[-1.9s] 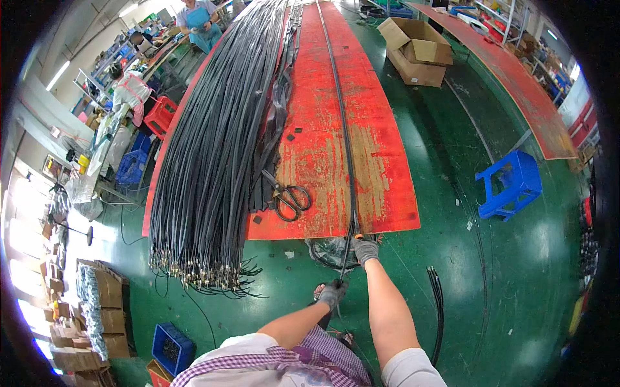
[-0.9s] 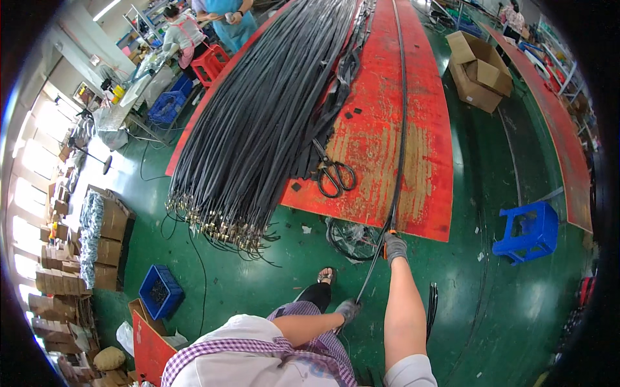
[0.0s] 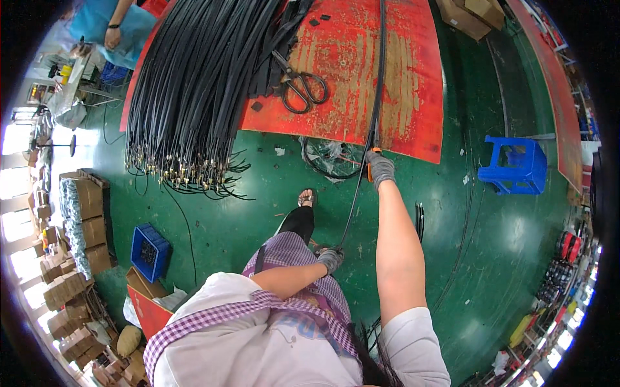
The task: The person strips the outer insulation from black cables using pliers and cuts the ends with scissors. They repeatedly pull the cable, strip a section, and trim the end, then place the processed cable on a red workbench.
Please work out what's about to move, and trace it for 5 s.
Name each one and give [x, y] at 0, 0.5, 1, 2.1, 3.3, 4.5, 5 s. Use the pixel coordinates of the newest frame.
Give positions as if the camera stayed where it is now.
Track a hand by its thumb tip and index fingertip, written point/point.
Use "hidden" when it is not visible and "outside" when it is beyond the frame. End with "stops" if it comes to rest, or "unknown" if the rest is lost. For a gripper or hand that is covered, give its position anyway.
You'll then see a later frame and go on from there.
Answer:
orange-handled pliers: [374, 151] [375, 151] [377, 151] [385, 151] [382, 152] [382, 162] [385, 163]
long black sleeved cable: [381, 77] [381, 85] [382, 93] [387, 85] [380, 97] [386, 84] [386, 70]
left hand: [340, 253]/[338, 254] [363, 204]/[360, 204] [339, 245]/[337, 245] [343, 225]/[334, 208] [359, 201]/[364, 203] [348, 177]/[351, 175] [361, 169]/[359, 164]
right hand: [367, 151]/[371, 158] [369, 151]/[372, 162] [370, 151]/[373, 160] [380, 151]/[380, 155] [378, 150]/[379, 154] [376, 160]/[377, 166] [381, 166]/[381, 171]

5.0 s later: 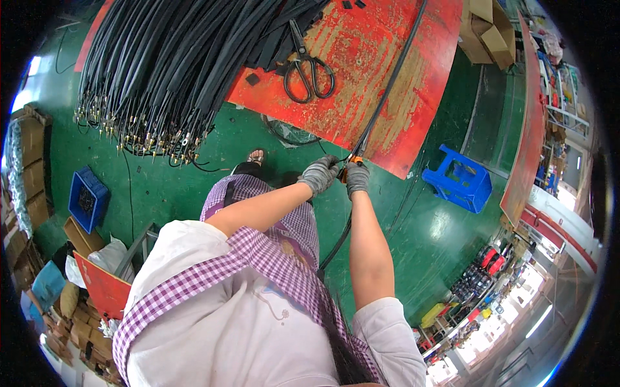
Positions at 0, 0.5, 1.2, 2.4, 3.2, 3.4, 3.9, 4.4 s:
orange-handled pliers: [355, 160] [359, 154] [353, 152] [344, 145] [361, 133] [359, 137] [371, 134] [367, 130]
long black sleeved cable: [392, 80] [400, 58] [399, 66] [406, 41] [402, 60] [400, 63] [405, 60] [407, 53]
left hand: [336, 167]/[335, 160] [353, 156]/[346, 155] [343, 160]/[339, 153] [345, 145]/[333, 142] [358, 134]/[356, 134] [353, 138]/[351, 137] [364, 136]/[358, 134] [358, 135]/[353, 132]
right hand: [350, 161]/[348, 166] [346, 155]/[346, 157] [341, 154]/[336, 152] [336, 150]/[329, 154] [354, 140]/[348, 143] [354, 141]/[347, 144] [361, 138]/[349, 135] [357, 136]/[351, 133]

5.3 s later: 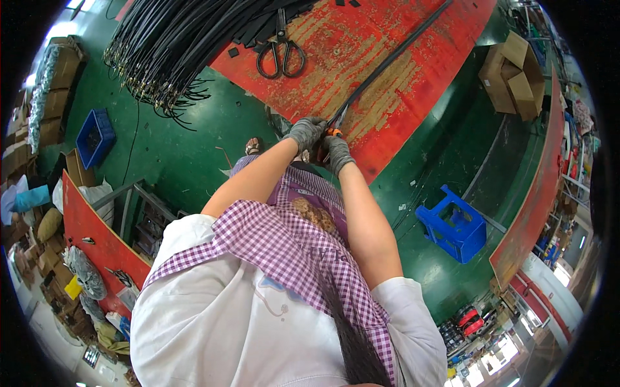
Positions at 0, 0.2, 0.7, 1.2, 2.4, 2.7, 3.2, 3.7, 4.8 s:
orange-handled pliers: [332, 133] [333, 130] [337, 139] [339, 129] [322, 132] [320, 129] [319, 127] [319, 122] [328, 123]
long black sleeved cable: [387, 61] [387, 63] [388, 56] [390, 55] [414, 36] [415, 35] [413, 35] [417, 33] [404, 44]
left hand: [325, 125]/[324, 123] [326, 127]/[324, 128] [329, 123]/[328, 126] [327, 123]/[323, 122] [321, 118]/[317, 117] [315, 122]/[316, 118] [313, 121]/[315, 118] [312, 120]/[302, 121] [315, 128]/[312, 126]
right hand: [322, 139]/[318, 141] [324, 141]/[322, 139] [331, 153]/[323, 146] [331, 143]/[326, 138] [314, 132]/[310, 133] [312, 131]/[305, 133] [309, 136]/[308, 137] [309, 130]/[309, 132] [309, 135]/[312, 134]

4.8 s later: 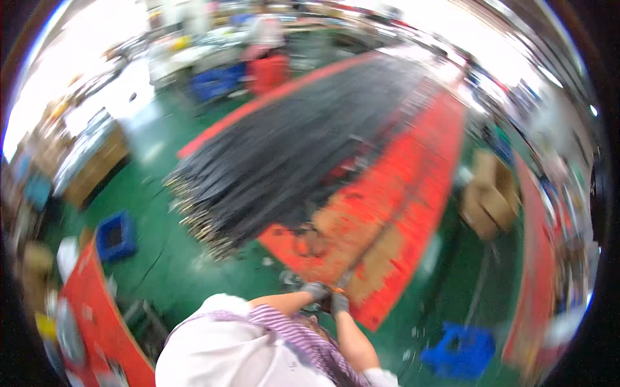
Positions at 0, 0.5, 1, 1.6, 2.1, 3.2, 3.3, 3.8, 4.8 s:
orange-handled pliers: [338, 289] [341, 287] [345, 280] [347, 288] [368, 277] [357, 278] [359, 276] [354, 277] [349, 273]
long black sleeved cable: [392, 221] [394, 214] [383, 224] [382, 228] [391, 224] [389, 221] [391, 220] [396, 213] [410, 193]
left hand: [331, 292]/[327, 291] [327, 295]/[325, 296] [327, 291]/[324, 288] [352, 268]/[351, 271] [357, 275]/[355, 275] [358, 267]/[358, 272] [357, 271]/[357, 274] [343, 284]/[343, 288] [340, 280]/[342, 283]
right hand: [323, 299]/[326, 298] [340, 289]/[334, 288] [330, 290]/[334, 285] [338, 295]/[338, 297] [361, 284]/[359, 284] [349, 285]/[347, 287] [352, 282]/[351, 286] [346, 286]/[347, 287] [345, 279]/[342, 282]

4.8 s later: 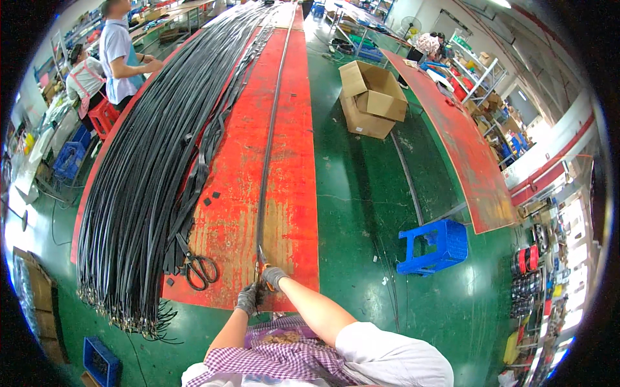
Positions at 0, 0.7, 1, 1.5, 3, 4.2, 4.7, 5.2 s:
long black sleeved cable: [268, 155] [267, 160] [267, 160] [267, 160] [261, 202] [265, 165] stops
left hand: [256, 283]/[260, 284] [257, 285]/[263, 285] [256, 288]/[261, 288] [255, 289]/[259, 291] [250, 292]/[258, 294] stops

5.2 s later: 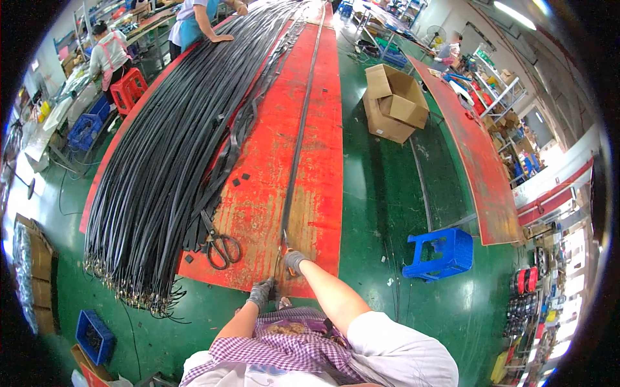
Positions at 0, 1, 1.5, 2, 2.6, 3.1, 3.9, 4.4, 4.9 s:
orange-handled pliers: [288, 249] [286, 247] [286, 248] [288, 248] [279, 238] [258, 219] stops
long black sleeved cable: [296, 155] [297, 153] [296, 157] [293, 179] [289, 172] [296, 183] [289, 209] [283, 220] [282, 222]
large black scissors: [219, 245] [219, 245] [219, 245] [219, 245] [219, 245] [218, 240] [285, 286] [279, 291] [278, 290]
left hand: [272, 278]/[275, 282] [273, 283]/[274, 280] [272, 283]/[273, 281] [274, 284]/[271, 283] [279, 285]/[279, 283] [275, 300]/[279, 298] [268, 313]/[269, 308] [273, 322]/[276, 321] [275, 323]/[278, 322]
right hand: [284, 262]/[285, 265] [277, 249]/[280, 257] [283, 263]/[280, 263] [284, 259]/[284, 261] [276, 244]/[279, 247] [224, 259]/[228, 234] [283, 284]/[284, 293] stops

